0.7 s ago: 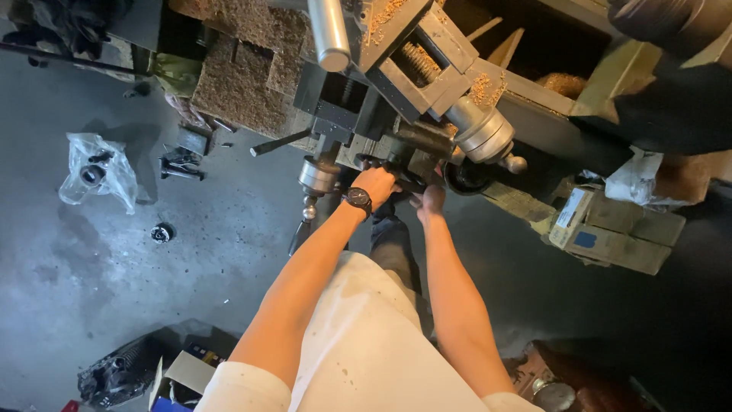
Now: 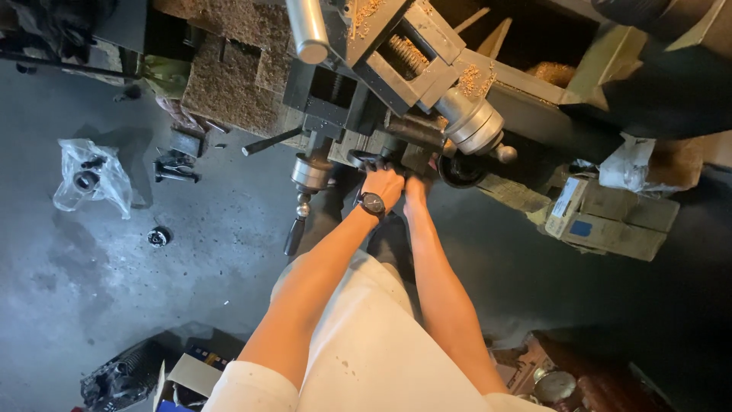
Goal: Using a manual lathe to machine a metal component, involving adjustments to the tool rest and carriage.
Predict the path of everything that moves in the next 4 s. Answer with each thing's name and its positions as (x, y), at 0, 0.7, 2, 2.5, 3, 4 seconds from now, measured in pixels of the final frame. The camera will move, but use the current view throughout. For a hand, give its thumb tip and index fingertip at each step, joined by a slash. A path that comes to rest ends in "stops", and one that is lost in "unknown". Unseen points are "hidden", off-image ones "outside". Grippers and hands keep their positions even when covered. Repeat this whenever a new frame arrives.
left hand: (396, 183)/(395, 179) (387, 185)/(383, 168) (397, 192)/(387, 185) (380, 187)/(376, 175) (396, 188)/(386, 175) (387, 189)/(390, 171)
right hand: (411, 168)/(420, 159) (419, 168)/(426, 159) (410, 174)/(406, 170) (415, 181)/(414, 173) (423, 177)/(418, 177) (418, 180)/(425, 165)

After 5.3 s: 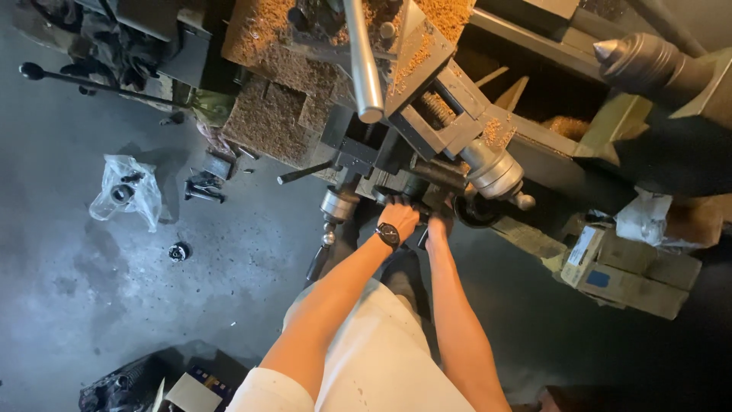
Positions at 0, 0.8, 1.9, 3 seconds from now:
cross-slide crank with silver dial: (333, 221) (333, 221) (345, 229) (340, 224)
left hand: (415, 218)/(410, 211) (401, 240)/(400, 217) (361, 231)/(355, 224) (358, 223)/(341, 217)

